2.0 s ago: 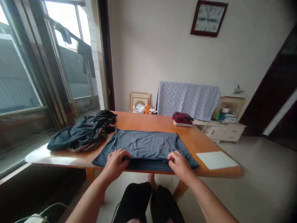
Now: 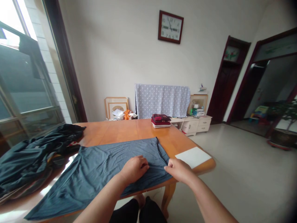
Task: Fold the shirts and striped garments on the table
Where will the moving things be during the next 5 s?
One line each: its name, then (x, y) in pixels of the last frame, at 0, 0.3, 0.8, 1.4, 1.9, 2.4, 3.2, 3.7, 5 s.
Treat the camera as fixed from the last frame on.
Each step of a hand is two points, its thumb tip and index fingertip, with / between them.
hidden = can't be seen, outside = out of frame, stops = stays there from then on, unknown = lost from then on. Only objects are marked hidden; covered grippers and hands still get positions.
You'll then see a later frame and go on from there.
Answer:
blue-gray shirt: (116, 166) (118, 165) (120, 161) (120, 161) (122, 161) (122, 161) (122, 160) (121, 163) (120, 167)
left hand: (148, 166)/(147, 169) (152, 159)/(153, 162) (157, 163)/(158, 161) (157, 163)/(159, 161) (157, 162)/(159, 161) (157, 162)/(158, 160) (158, 165)/(160, 160) (159, 166)/(161, 160) (160, 165)/(155, 162)
right hand: (167, 168)/(171, 171) (167, 153)/(167, 156) (161, 139)/(160, 139) (158, 138)/(157, 138) (159, 136)/(159, 138) (156, 137)/(158, 139) (155, 135)/(155, 136) (154, 138)/(153, 139) (155, 152)/(154, 148)

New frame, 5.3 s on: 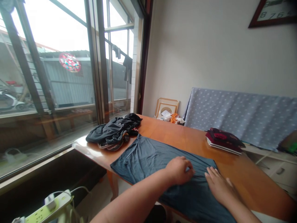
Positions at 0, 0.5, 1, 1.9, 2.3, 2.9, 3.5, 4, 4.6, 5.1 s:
blue-gray shirt: (161, 166) (166, 170) (168, 168) (168, 169) (167, 166) (170, 162) (176, 159) (172, 156) stops
left hand: (197, 173)/(193, 171) (148, 158)/(143, 149) (145, 142)/(143, 142) unknown
right hand: (209, 175)/(207, 169) (208, 176)/(207, 169) (208, 176)/(206, 169) (215, 160)/(213, 158) (211, 162)/(212, 161) (214, 156)/(216, 157) (212, 149)/(212, 147) (191, 148)/(193, 145) (187, 147)/(190, 144) (184, 145)/(187, 142)

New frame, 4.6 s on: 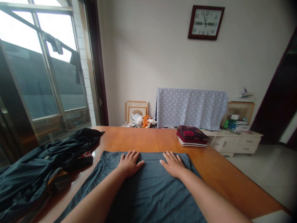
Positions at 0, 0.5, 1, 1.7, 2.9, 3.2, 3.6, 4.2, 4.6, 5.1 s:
blue-gray shirt: (148, 181) (147, 181) (147, 182) (147, 184) (145, 189) (145, 192) (142, 201) (141, 208) stops
left hand: (144, 161)/(140, 153) (146, 159)/(142, 152) (139, 155)/(135, 149) (123, 158)/(117, 151) (117, 200)/(116, 181) (116, 218)/(115, 196) outside/(103, 214) outside outside outside
right hand: (161, 160)/(164, 153) (158, 159)/(161, 152) (166, 155)/(170, 150) (176, 159)/(181, 153) (185, 201)/(190, 180) (187, 214)/(190, 189) outside/(192, 202) outside/(197, 220) outside outside

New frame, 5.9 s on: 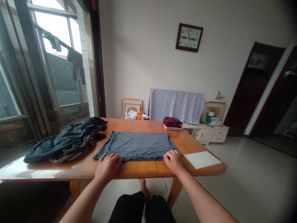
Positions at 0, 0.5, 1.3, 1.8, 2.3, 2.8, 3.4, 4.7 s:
left hand: (122, 160)/(122, 162) (122, 160)/(121, 162) (127, 158)/(129, 158) (130, 160)/(134, 158) (134, 154)/(134, 157) (139, 155)/(138, 154) stops
right hand: (167, 156)/(167, 159) (170, 154)/(170, 158) (163, 157)/(161, 156) (159, 159)/(156, 158) (157, 146)/(155, 147) (147, 135)/(147, 138) (145, 134)/(145, 136) (133, 138)/(130, 139)

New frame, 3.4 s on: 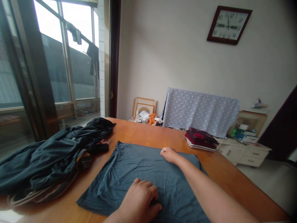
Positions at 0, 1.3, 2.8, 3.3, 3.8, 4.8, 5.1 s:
left hand: (159, 211)/(156, 204) (160, 214)/(156, 205) (115, 161)/(112, 158) (112, 161)/(109, 158) (111, 161)/(110, 158) (150, 197)/(145, 175) (151, 196)/(145, 175)
right hand: (163, 152)/(163, 155) (146, 158)/(141, 158) (143, 149)/(141, 151) (135, 149)/(131, 150) (131, 147)/(127, 147) (165, 151)/(163, 153) (163, 149)/(160, 151)

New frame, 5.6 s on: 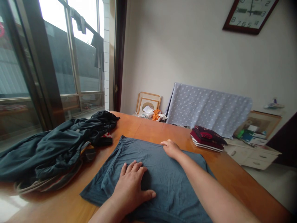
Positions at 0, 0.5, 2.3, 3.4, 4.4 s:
blue-gray shirt: (155, 173) (155, 173) (158, 174) (160, 174) (167, 183)
left hand: (155, 195)/(149, 171) (155, 195)/(149, 171) (153, 191)/(147, 169) (155, 187)/(148, 170) (134, 166)/(132, 164)
right hand: (165, 148)/(160, 145) (169, 148)/(165, 145) (202, 154)/(198, 153) (218, 199)/(214, 187) outside/(224, 211)

